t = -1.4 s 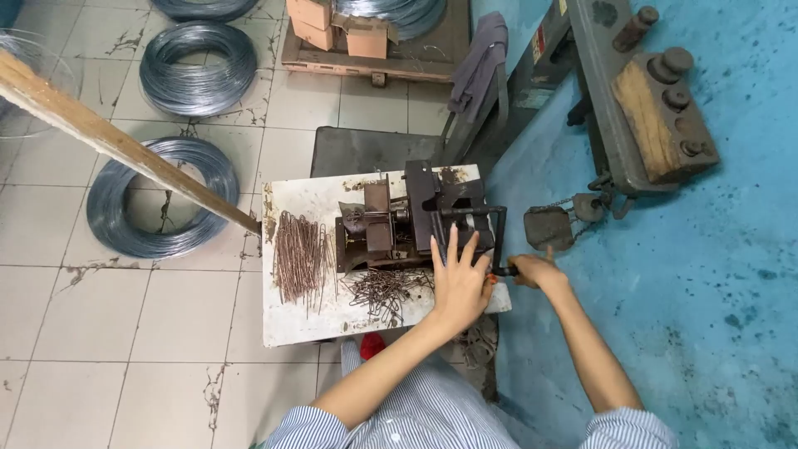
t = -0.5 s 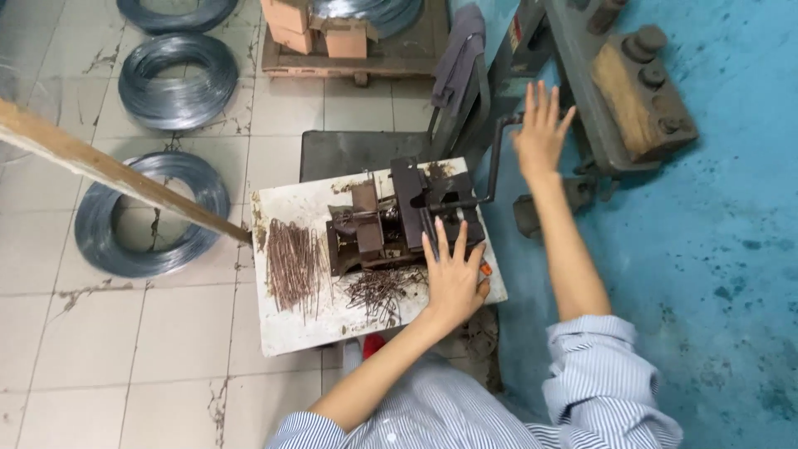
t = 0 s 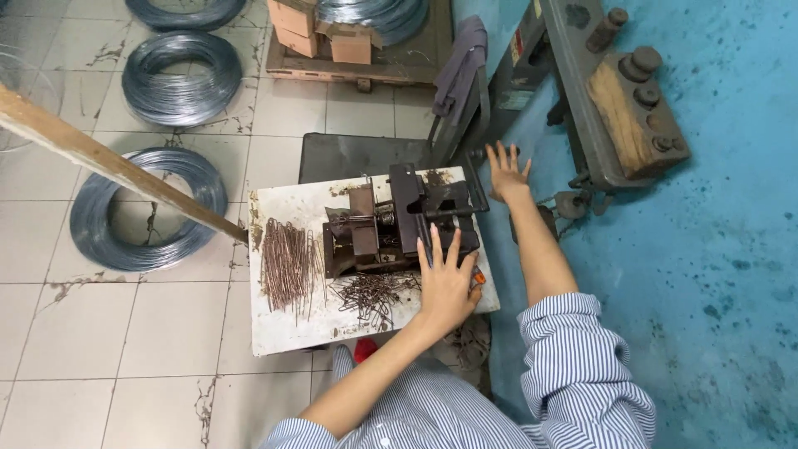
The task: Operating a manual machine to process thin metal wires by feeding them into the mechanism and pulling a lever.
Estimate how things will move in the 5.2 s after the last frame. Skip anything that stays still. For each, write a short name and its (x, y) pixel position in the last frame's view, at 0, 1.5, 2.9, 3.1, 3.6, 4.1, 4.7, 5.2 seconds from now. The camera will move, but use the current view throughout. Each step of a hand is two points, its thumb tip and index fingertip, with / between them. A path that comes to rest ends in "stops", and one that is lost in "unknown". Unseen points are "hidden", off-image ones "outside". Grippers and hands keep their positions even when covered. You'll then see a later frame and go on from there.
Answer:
black crank handle: (475, 182) (485, 170) (500, 176) (490, 170) (476, 198) (480, 217) (494, 247) (483, 234)
right hand: (494, 196)/(488, 146) (501, 147)/(501, 107) (529, 155)/(532, 140) (507, 143)/(513, 112) (485, 190)/(474, 170) (480, 243)/(480, 225) (520, 291)/(512, 277) (487, 271)/(482, 256)

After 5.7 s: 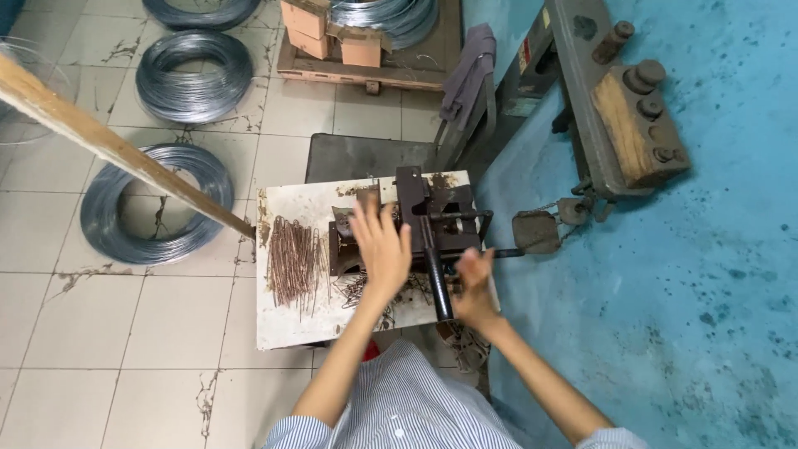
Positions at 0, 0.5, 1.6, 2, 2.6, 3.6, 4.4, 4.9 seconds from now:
black crank handle: (484, 232) (484, 232) (484, 222) (487, 224) (489, 230) (512, 219) (493, 224) (493, 224)
black hinged clamp lever: (426, 233) (423, 187) (394, 104) stops
left hand: (404, 225)/(392, 205) (392, 221)/(376, 189) (395, 219)/(376, 191) (394, 217)/(376, 191) (380, 224)/(378, 192) (382, 222)/(375, 192) (346, 233)/(344, 216) (359, 226)/(360, 221)
right hand: (447, 283)/(454, 252) (417, 186)/(425, 169) (458, 164)/(459, 166) (492, 196)/(477, 209) (495, 196)/(480, 215) (510, 196)/(514, 197) (393, 225)/(394, 218) (386, 226)/(390, 219)

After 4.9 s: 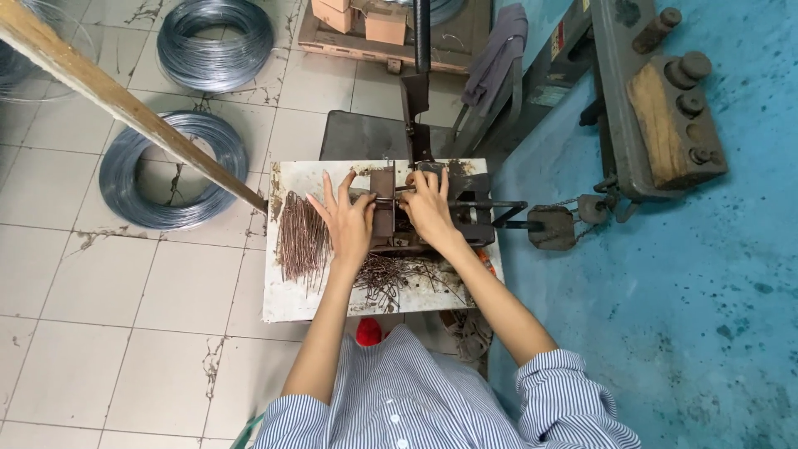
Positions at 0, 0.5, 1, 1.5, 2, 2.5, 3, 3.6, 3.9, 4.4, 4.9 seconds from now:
thin copper-colored wire: (385, 201) (386, 201) (386, 201) (386, 199) (385, 201) (385, 199) (385, 201) (386, 199) (386, 200) (366, 203) (338, 265)
left hand: (373, 205)/(374, 200) (372, 204)/(375, 201) (371, 206)/(373, 201) (369, 209)/(374, 199) (368, 210)/(375, 200) (366, 212)/(374, 201) (367, 214)/(375, 200) (367, 212)/(375, 200) (372, 210)/(374, 198) (307, 218)/(298, 204) (331, 250)/(324, 242)
right hand: (400, 207)/(405, 201) (399, 208)/(403, 201) (401, 208)/(404, 203) (404, 203)/(409, 206) (398, 200)/(404, 200) (398, 208)/(401, 202) (398, 207)/(400, 202) (405, 209)/(407, 200) (405, 213)/(403, 195) (377, 205)/(369, 197) (339, 251)/(339, 238)

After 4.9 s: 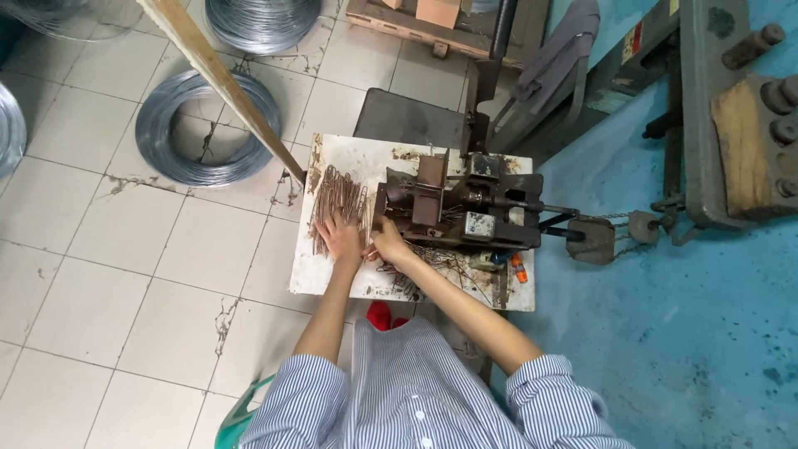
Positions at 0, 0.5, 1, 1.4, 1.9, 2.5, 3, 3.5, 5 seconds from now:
thin copper-colored wire: hidden hidden hidden hidden (351, 168) (394, 156) (455, 188) (447, 190) (451, 199)
left hand: (364, 231)/(357, 222) (359, 227)/(352, 226) (360, 211)/(354, 209) (357, 204)/(355, 203) (352, 170)/(352, 170) (395, 162)/(399, 154) (412, 187)/(415, 175) (398, 193)/(402, 182) (423, 222)/(440, 192)
right hand: (374, 234)/(374, 221) (375, 236)/(372, 231) (375, 237)/(372, 231) (375, 238)/(369, 233) (377, 235)/(369, 229) (403, 206)/(410, 186) (497, 199)/(493, 197) (495, 195)/(494, 193) (465, 210)/(466, 213)

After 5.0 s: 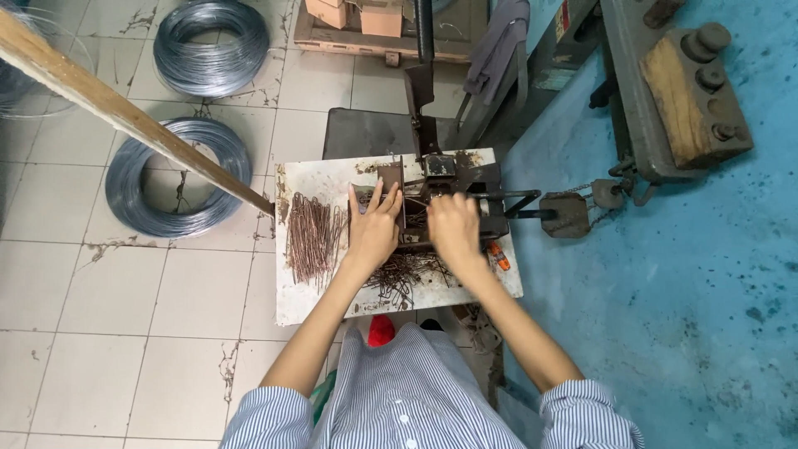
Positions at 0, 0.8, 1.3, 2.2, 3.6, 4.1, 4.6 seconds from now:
black crank handle: (522, 203) (522, 203) (530, 202) (521, 204) (518, 202) (521, 142) (517, 201)
thin copper-colored wire: (413, 201) (407, 215) (409, 220) (409, 221) (407, 215) stops
left hand: (390, 229)/(400, 196) (421, 227)/(401, 195) (412, 232)/(411, 198) (411, 230)/(411, 195) (411, 229)/(402, 184) (411, 230)/(402, 184) (411, 204)/(402, 184)
right hand: (429, 209)/(431, 211) (406, 266)/(408, 251) (528, 196)/(553, 191) (526, 183)/(525, 192) (507, 185)/(515, 201) (513, 179)/(514, 164) (518, 183)/(515, 206)

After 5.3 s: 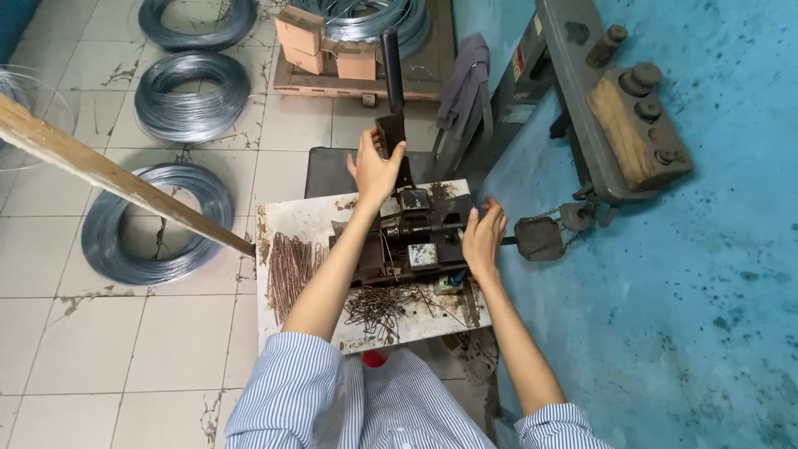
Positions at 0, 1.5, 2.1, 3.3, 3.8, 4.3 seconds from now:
black crank handle: (481, 234) (482, 241) (512, 234) (501, 257) (498, 183) (482, 224)
black hinged clamp lever: (394, 122) (423, 245) (424, 240) stops
left hand: (404, 144)/(381, 130) (480, 332)/(464, 315) (483, 325)/(469, 308) (487, 313)/(479, 292) (487, 305)/(481, 284) (477, 299)/(466, 262)
right hand: (476, 210)/(485, 200) (486, 264)/(482, 247) (559, 257)/(553, 251) (535, 305)/(529, 296) (522, 159)/(529, 138) (484, 226)/(477, 208)

